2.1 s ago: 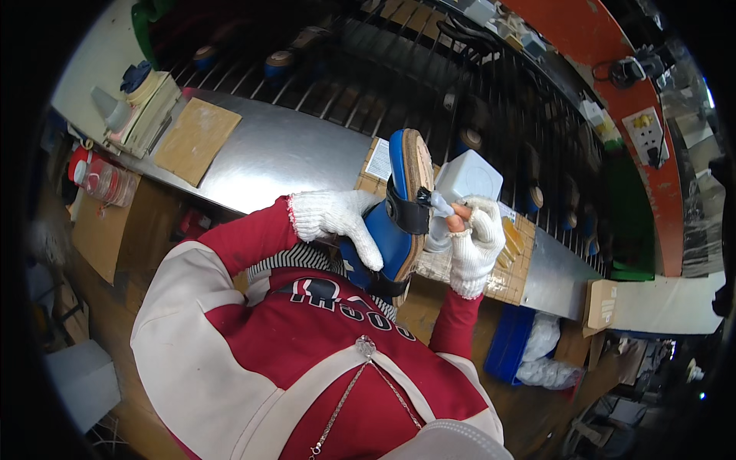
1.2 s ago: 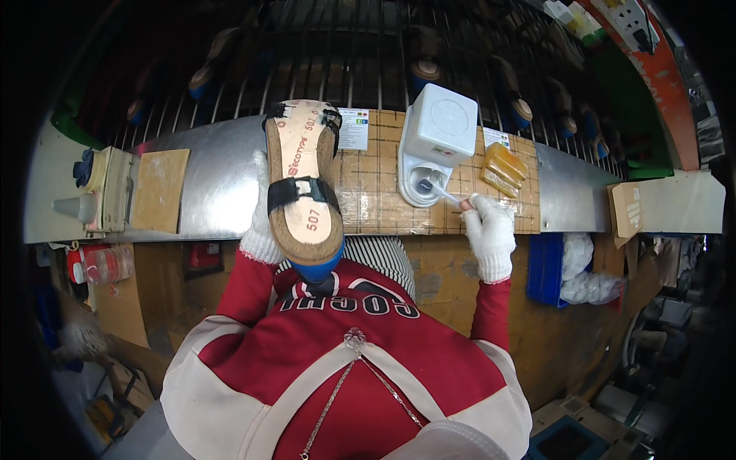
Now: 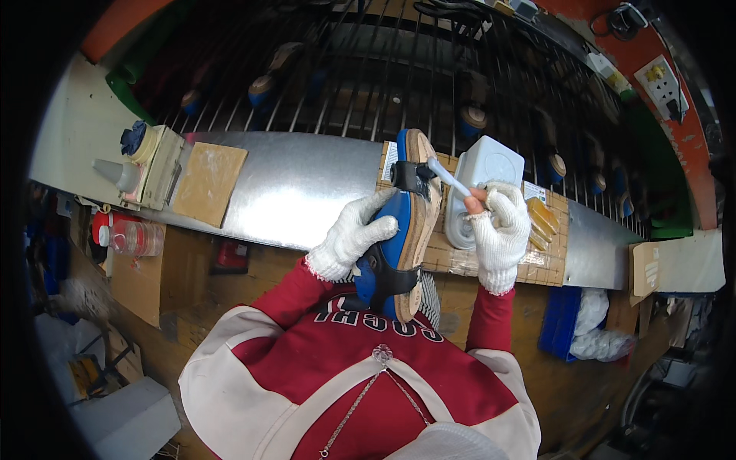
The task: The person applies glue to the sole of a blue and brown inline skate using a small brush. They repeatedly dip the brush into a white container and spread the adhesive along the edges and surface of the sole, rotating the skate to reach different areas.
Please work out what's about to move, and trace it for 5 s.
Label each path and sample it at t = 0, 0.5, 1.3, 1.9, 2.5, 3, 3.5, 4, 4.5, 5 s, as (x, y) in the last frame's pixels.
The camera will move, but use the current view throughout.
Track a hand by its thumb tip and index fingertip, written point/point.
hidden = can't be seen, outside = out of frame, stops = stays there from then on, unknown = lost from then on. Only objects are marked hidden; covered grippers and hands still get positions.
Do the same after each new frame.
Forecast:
small white glue brush: (449, 178) (460, 187) (438, 243) (447, 227) (455, 207) (435, 259) (437, 224) (440, 256) (439, 235) (433, 235)
wide-strap sandal on blue last: (405, 224) (411, 225) (402, 212) (404, 216) (399, 219) (392, 207) (390, 204) (387, 198) (390, 197) (389, 207)
left hand: (394, 222)/(401, 194) (400, 205)/(415, 192) (385, 185)/(401, 179) (382, 197)/(407, 181) (366, 197)/(400, 181) (379, 190)/(382, 167) (383, 193)/(379, 168) (375, 172)/(379, 161) (380, 172)/(385, 159) (383, 156)/(410, 173)
right hand: (463, 202)/(472, 194) (475, 211)/(485, 202) (455, 257)/(466, 248) (463, 236)/(476, 230) (466, 229)/(471, 223) (449, 278)/(458, 270) (451, 246)/(462, 238) (452, 269)/(456, 259) (457, 252)/(466, 243) (445, 247)/(454, 231)

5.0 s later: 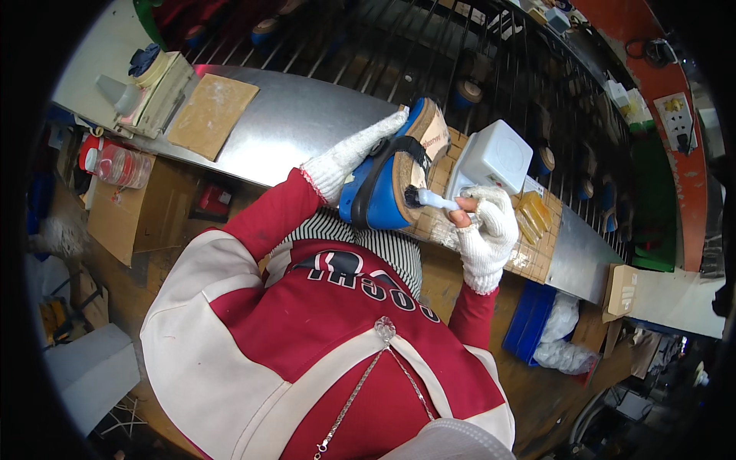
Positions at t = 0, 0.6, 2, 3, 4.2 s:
small white glue brush: (436, 200) (394, 200) (456, 99) (431, 77) (495, 176)
wide-strap sandal on blue last: (394, 167) (357, 196) (376, 145) (355, 38) (353, 29)
braided-strap sandal on blue last: (469, 83) (469, 83) (469, 83) (465, 71) (379, 125)
left hand: (401, 113)/(420, 138) (345, 191)/(416, 196) (335, 115)/(378, 126) (326, 42)/(347, 48) (370, 118)/(387, 115)
right hand: (445, 215)/(457, 201) (416, 204)/(423, 185) (468, 128)/(475, 129) (437, 93)/(456, 89) (490, 188)/(499, 173)

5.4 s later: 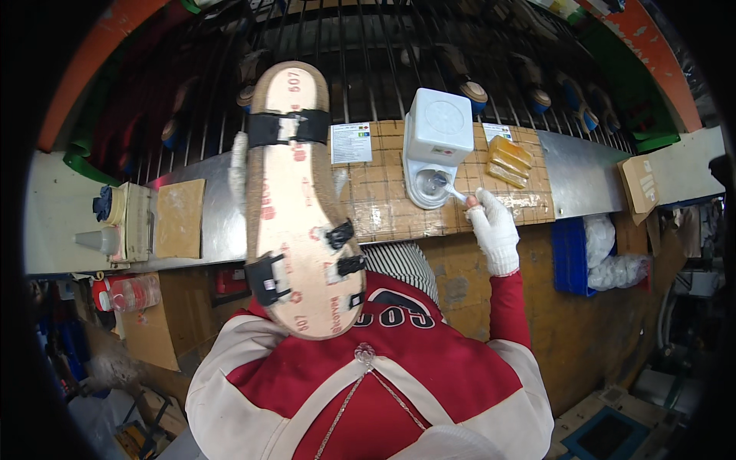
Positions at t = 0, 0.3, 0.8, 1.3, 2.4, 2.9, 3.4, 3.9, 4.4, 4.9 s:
small white glue brush: (453, 192) (448, 189) (392, 167) (386, 136) (391, 206) (398, 169) (394, 165) (396, 224) (399, 221) (396, 191)
braided-strap sandal on blue last: (301, 201) (357, 202) (359, 189) (346, 194) (345, 176) (350, 178) (347, 181) stops
left hand: (272, 173)/(289, 147) (328, 176)/(321, 141) (358, 190)/(351, 185) (348, 194)/(343, 193) (347, 164)/(329, 154) (354, 165)/(334, 152) (347, 180)/(345, 177) (345, 171)/(339, 167) (346, 180)/(327, 148) (342, 185)/(331, 151)
right hand: (468, 200)/(468, 201) (462, 204)/(466, 200) (408, 192)/(412, 176) (411, 154)/(415, 135) (418, 208)/(420, 188) (416, 192)/(420, 182) (412, 183)/(418, 169) (415, 219)/(419, 202) (413, 243)/(414, 234) (416, 211)/(422, 197)

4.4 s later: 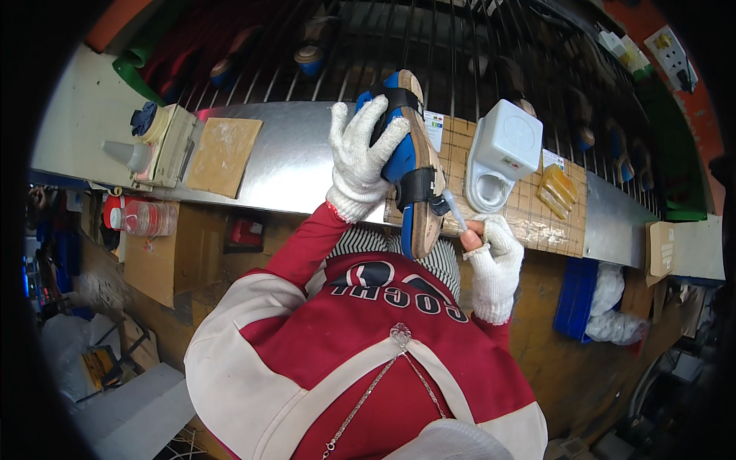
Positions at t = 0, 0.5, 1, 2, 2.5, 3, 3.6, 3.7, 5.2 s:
small white glue brush: (453, 210) (458, 182) (454, 206) (484, 188) (501, 144) (498, 162) (509, 205) (507, 201) (483, 125)
braided-strap sandal on blue last: (409, 161) (410, 162) (413, 158) (439, 153) (453, 144) (455, 199) (401, 173) (390, 170) (435, 187)
left hand: (409, 160)/(407, 122) (402, 163)/(409, 126) (408, 151)/(408, 109) (430, 149)/(425, 91) (440, 206)/(447, 150) (448, 267)/(469, 215) (341, 145)/(410, 138) (336, 137)/(396, 137) (437, 197)/(435, 160)
right hand: (462, 235)/(462, 227) (472, 206)/(479, 195) (461, 230)/(462, 223) (490, 209)/(499, 195) (511, 165)/(518, 146) (502, 173)/(508, 155) (524, 228)/(528, 223) (523, 224)/(527, 219) (501, 150)/(509, 141)

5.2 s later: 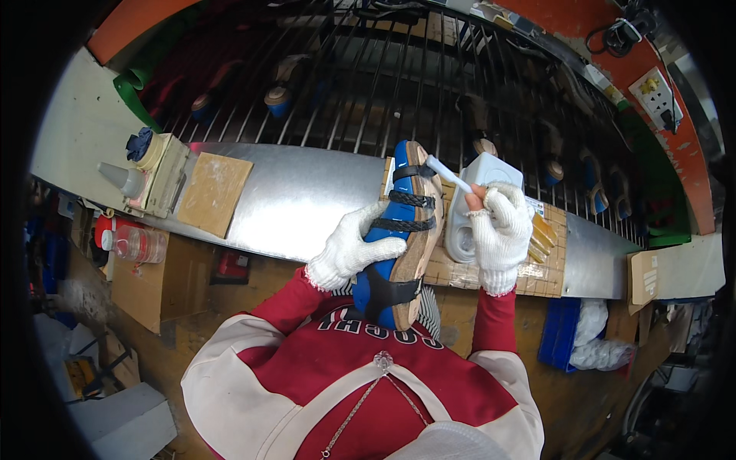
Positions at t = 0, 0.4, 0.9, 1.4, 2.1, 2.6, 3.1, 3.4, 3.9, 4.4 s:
small white glue brush: (450, 176) (451, 198) (461, 196) (460, 214) (439, 243) (441, 212) (430, 243) (425, 251) (426, 274) (439, 276)
braided-strap sandal on blue last: (403, 236) (401, 237) (410, 239) (413, 241) (399, 230) (398, 237) (391, 229) (388, 222) (390, 226) (381, 223)
left hand: (403, 246)/(405, 210) (402, 235)/(409, 207) (410, 230)/(414, 205) (408, 224)/(416, 206) (388, 210)/(394, 197) (391, 218)/(393, 206) (392, 213)/(389, 197) (392, 205)/(387, 187) (390, 199)/(390, 187) (376, 201)/(374, 186)
right hand: (466, 200)/(475, 191) (466, 217)/(473, 206) (477, 218)/(487, 209) (473, 227)/(482, 217) (455, 260)/(456, 253) (456, 235)/(465, 226) (447, 260)/(456, 253) (444, 267)/(451, 255) (443, 278)/(448, 265) (452, 287)/(453, 278)

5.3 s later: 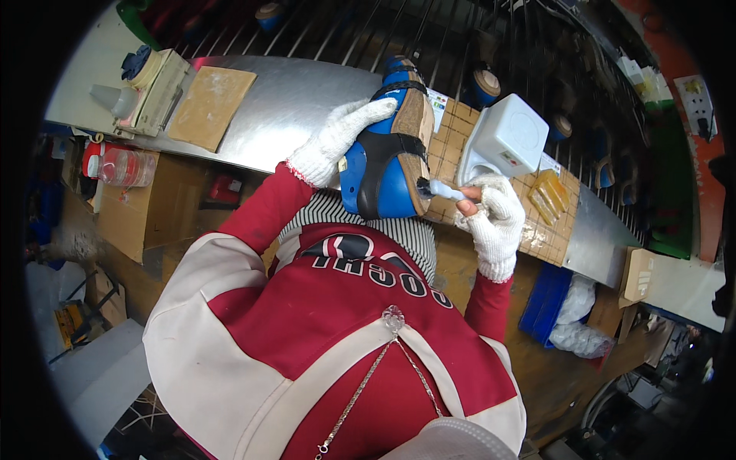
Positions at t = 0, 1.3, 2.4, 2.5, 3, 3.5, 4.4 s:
small white glue brush: (446, 192) (438, 198) (462, 81) (447, 75) (462, 135) (446, 110) (440, 16)
braided-strap sandal on blue last: (393, 140) (380, 123) (387, 137) (382, 131) (360, 28) (366, 15) (362, 13)
left hand: (392, 102)/(403, 111) (380, 108)/(383, 88) (365, 96)/(399, 102) (352, 87)/(392, 96) (329, 21)/(361, 35) (338, 19)/(360, 27) (329, 36)/(358, 54)
right hand: (455, 205)/(461, 192) (449, 212)/(458, 197) (471, 112)/(476, 109) (459, 109)/(467, 108) (463, 160)/(464, 156) (442, 129)/(437, 140) (418, 38)/(443, 37)

